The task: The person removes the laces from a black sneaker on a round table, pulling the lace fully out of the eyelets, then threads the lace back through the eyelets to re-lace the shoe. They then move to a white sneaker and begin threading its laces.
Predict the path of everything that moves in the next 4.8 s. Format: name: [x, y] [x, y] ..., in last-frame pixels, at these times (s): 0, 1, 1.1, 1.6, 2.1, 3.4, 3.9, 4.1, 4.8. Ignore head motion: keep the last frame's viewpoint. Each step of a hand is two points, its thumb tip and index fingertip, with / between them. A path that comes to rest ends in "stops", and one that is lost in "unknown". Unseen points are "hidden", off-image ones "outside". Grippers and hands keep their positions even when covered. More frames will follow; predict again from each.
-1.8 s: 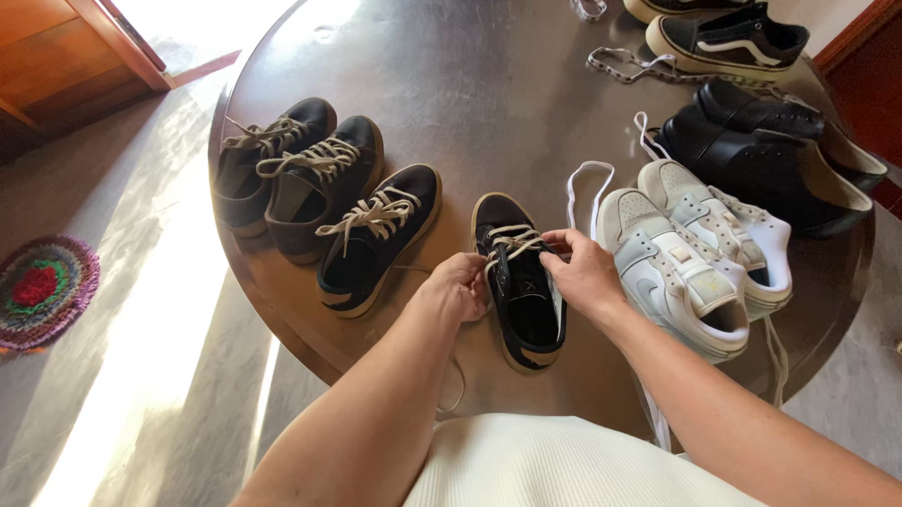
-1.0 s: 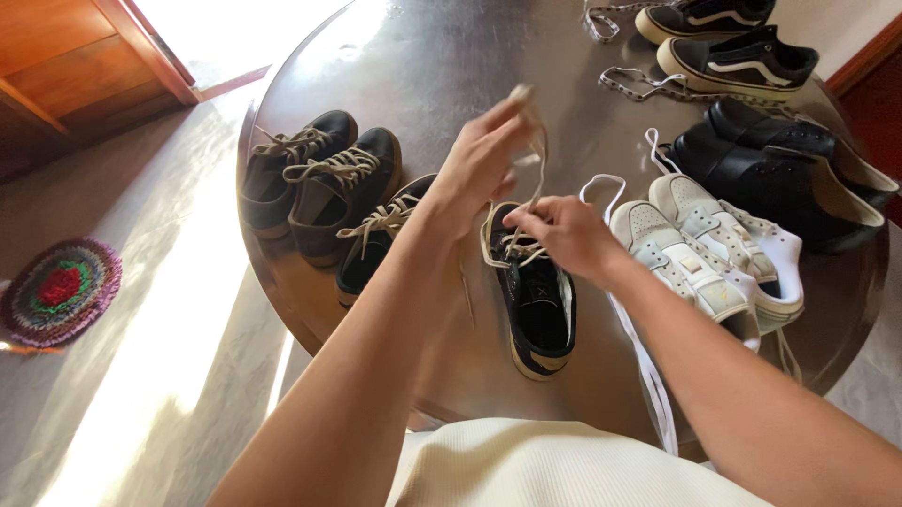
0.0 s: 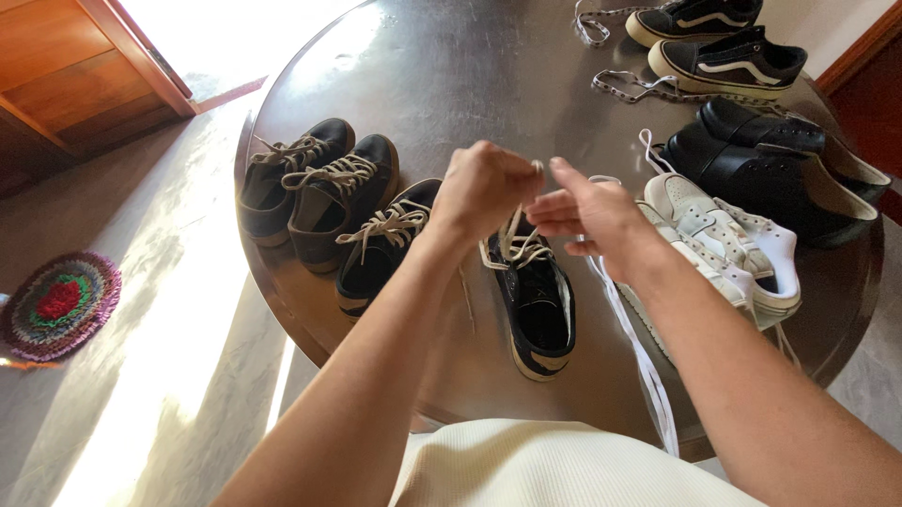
beige shoelace: [516, 232] [511, 235] [511, 235] [519, 237] [505, 227] [522, 236] [504, 231] [504, 240] [528, 260]
left hand: [539, 174]/[540, 177] [459, 246]/[456, 241] [455, 251]/[454, 247] [532, 237]/[535, 227] [505, 122]/[505, 116] [511, 183]/[504, 165] [466, 248]/[460, 256] [495, 222]/[479, 212] [527, 247]/[518, 243]
right hand: [557, 170]/[534, 209] [649, 173]/[619, 173] [639, 163]/[604, 161] [595, 134]/[561, 137] [548, 205]/[540, 194] [601, 116]/[573, 139] [597, 142]/[572, 158] [548, 171]/[530, 190] [551, 272]/[557, 253]

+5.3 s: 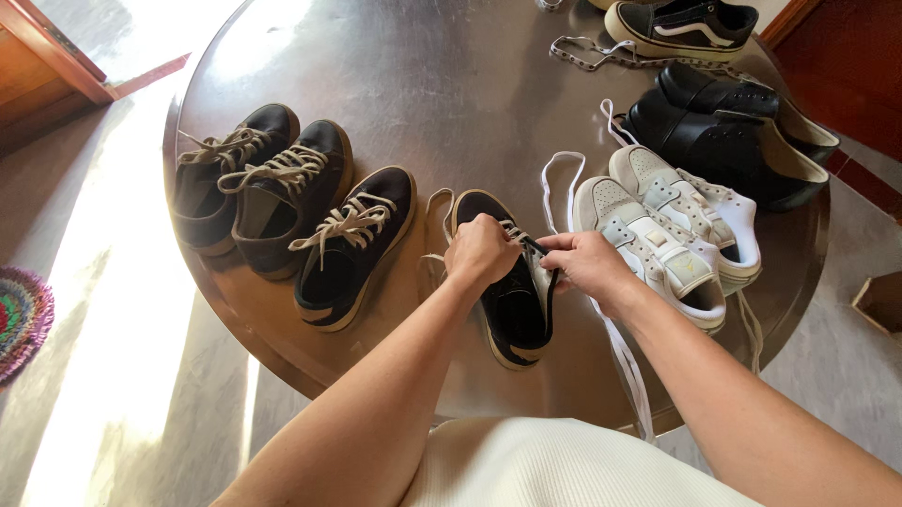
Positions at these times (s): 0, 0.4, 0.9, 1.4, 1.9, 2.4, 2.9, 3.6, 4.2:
black sneaker with tan sole: [507, 284] [506, 285] [504, 286] [482, 271] [485, 273] [484, 273] [496, 272] [505, 276] [492, 266]
beige shoelace: [513, 234] [511, 235] [517, 241] [578, 222] [506, 240] [477, 233] [479, 236] [497, 241] [491, 245]
left hand: [512, 247]/[505, 243] [512, 248]/[507, 244] [516, 247]/[510, 242] [564, 247]/[555, 246] [677, 235]/[685, 210] [457, 273]/[446, 267] [460, 278]/[466, 271] [479, 277]/[471, 274] [493, 263]/[494, 275]
right hand: [544, 260]/[530, 251] [543, 261]/[528, 254] [536, 245]/[529, 255] [744, 156]/[725, 157] [618, 259]/[600, 224] [554, 221]/[550, 207] [490, 243]/[477, 239] [526, 258]/[536, 220] [521, 269]/[528, 215]

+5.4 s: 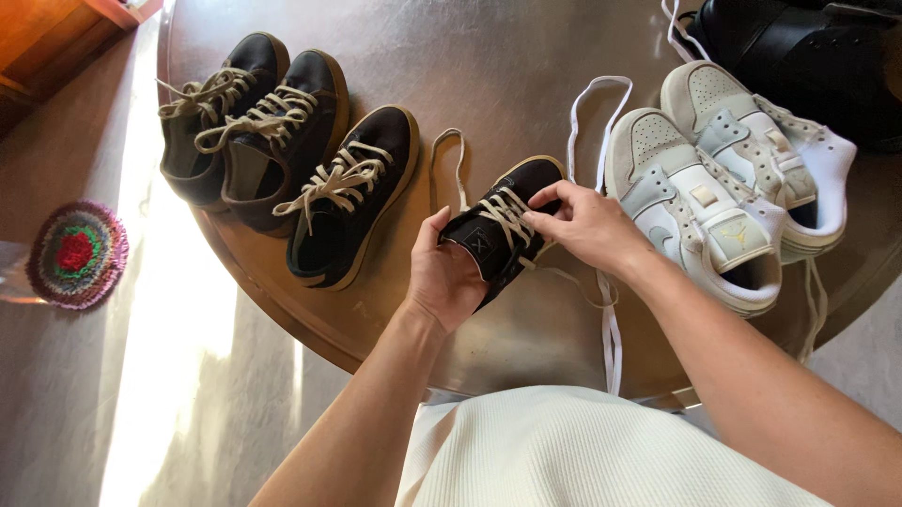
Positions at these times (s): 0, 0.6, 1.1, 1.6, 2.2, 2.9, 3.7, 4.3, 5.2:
black sneaker with tan sole: [493, 232] [502, 231] [498, 234] [490, 217] [493, 234] [488, 230] [501, 240] [503, 244] [499, 255]
beige shoelace: [509, 217] [520, 209] [515, 200] [522, 192] [514, 201] [518, 191] [517, 215] [515, 219] [515, 222]
left hand: [444, 214]/[502, 216] [480, 240]/[502, 223] [466, 194]/[516, 203] [426, 182]/[490, 186] [442, 192]/[506, 197] [434, 194]/[504, 195] [478, 206]/[509, 207] [485, 211]/[510, 216] [498, 237]/[482, 232]
right hand: [529, 220]/[538, 210] [529, 208]/[532, 207] [522, 228]/[529, 213] [581, 208]/[600, 213] [528, 210]/[534, 201] [609, 166]/[614, 174] [523, 221]/[525, 214] [519, 212]/[521, 208] [505, 223]/[507, 218]

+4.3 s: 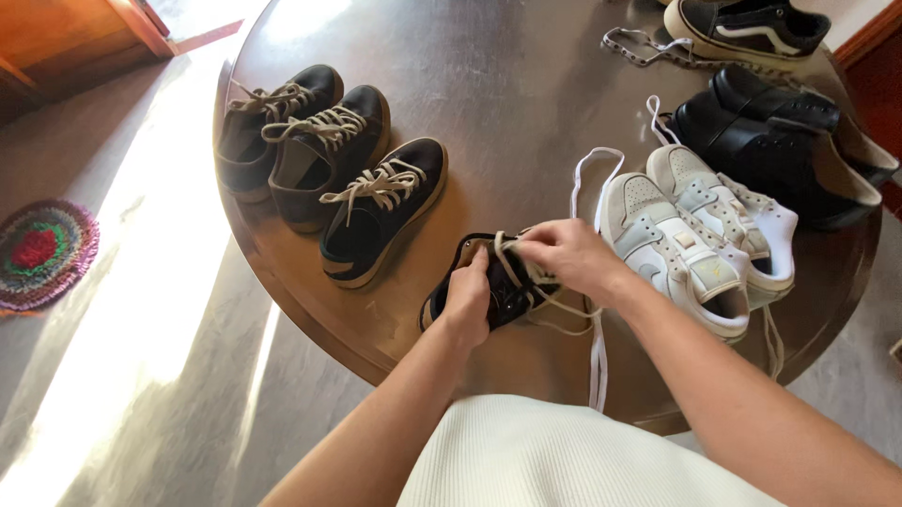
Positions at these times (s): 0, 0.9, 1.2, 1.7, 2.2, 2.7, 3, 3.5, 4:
left hand: [483, 249]/[504, 259] [496, 270]/[481, 266] [484, 259]/[479, 261] [465, 248]/[455, 251] [479, 270]/[454, 239] [489, 286]/[471, 281] [477, 274]/[477, 273] [459, 265]/[470, 271] [462, 269]/[479, 270]
right hand: [519, 248]/[519, 247] [504, 258]/[504, 256] [507, 260]/[504, 266] [614, 202]/[622, 212] [598, 216]/[580, 217] [527, 255]/[545, 250] [525, 247]/[530, 241] [526, 263]/[527, 259] [520, 258]/[520, 254]

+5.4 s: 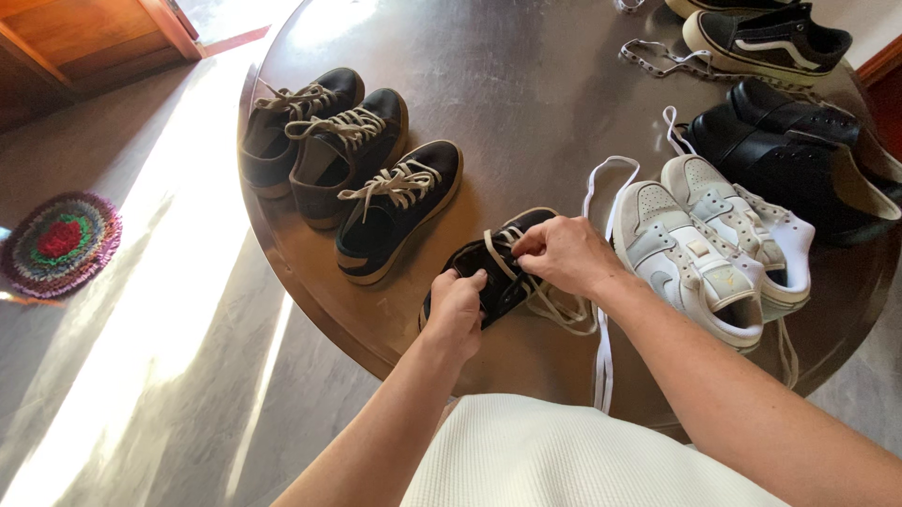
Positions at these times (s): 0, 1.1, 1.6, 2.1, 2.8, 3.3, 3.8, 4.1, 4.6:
beige shoelace: [507, 255] [503, 263] [498, 262] [498, 264] [494, 256] [501, 254] [497, 252] [487, 258] [513, 255]
left hand: [483, 270]/[487, 268] [489, 280]/[477, 284] [485, 274]/[470, 266] [474, 263]/[473, 252] [482, 253]/[482, 256] [487, 252]/[475, 235] [380, 168]/[384, 161] [88, 151]/[86, 145] [459, 294]/[428, 238]
right hand: [523, 257]/[515, 246] [511, 254]/[506, 246] [502, 268]/[499, 261] [486, 258]/[486, 252] [493, 247]/[487, 259] [503, 235]/[498, 251] [530, 232]/[543, 233] [554, 252]/[571, 239] [532, 244]/[556, 236]

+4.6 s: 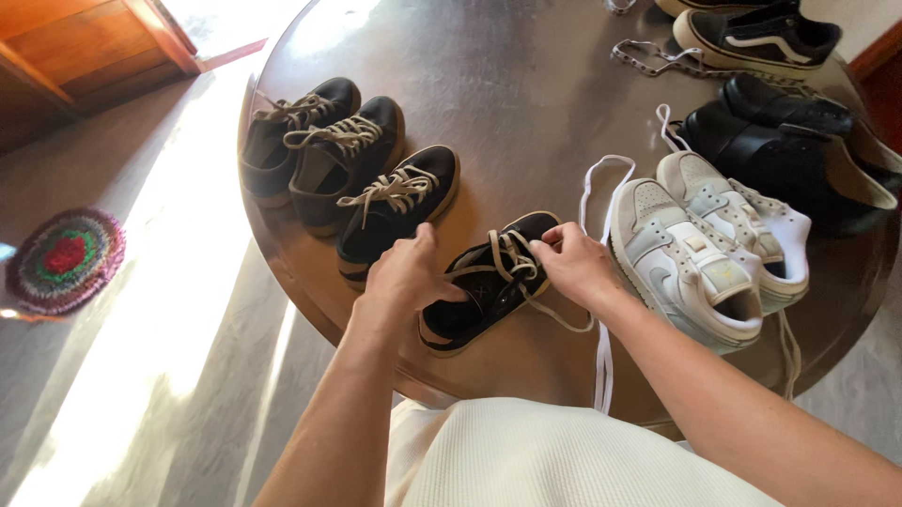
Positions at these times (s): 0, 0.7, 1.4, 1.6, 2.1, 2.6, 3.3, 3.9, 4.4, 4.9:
black sneaker with tan sole: [490, 282] [511, 275] [515, 282] [515, 282] [515, 282] [515, 282] [515, 274] stops
beige shoelace: [513, 256] [499, 243] [510, 237] [510, 246] [531, 230] [530, 210] [489, 230] [509, 228] [504, 226] [520, 227]
left hand: [461, 296]/[428, 242] [406, 277]/[403, 273] [498, 231]/[500, 225] [496, 226]/[493, 236] [544, 232]/[531, 250] [526, 209]/[524, 183] [445, 165]/[452, 183] [494, 227]/[498, 215] [485, 233]/[490, 227] [504, 231]/[505, 218]
right hand: [531, 245]/[555, 236] [542, 260]/[547, 229] [529, 247]/[534, 233] [518, 265]/[523, 237] [523, 160]/[516, 163] [534, 199]/[536, 208] [542, 290]/[524, 252] [546, 259]/[545, 238] [544, 255]/[553, 247] [541, 256]/[550, 249]

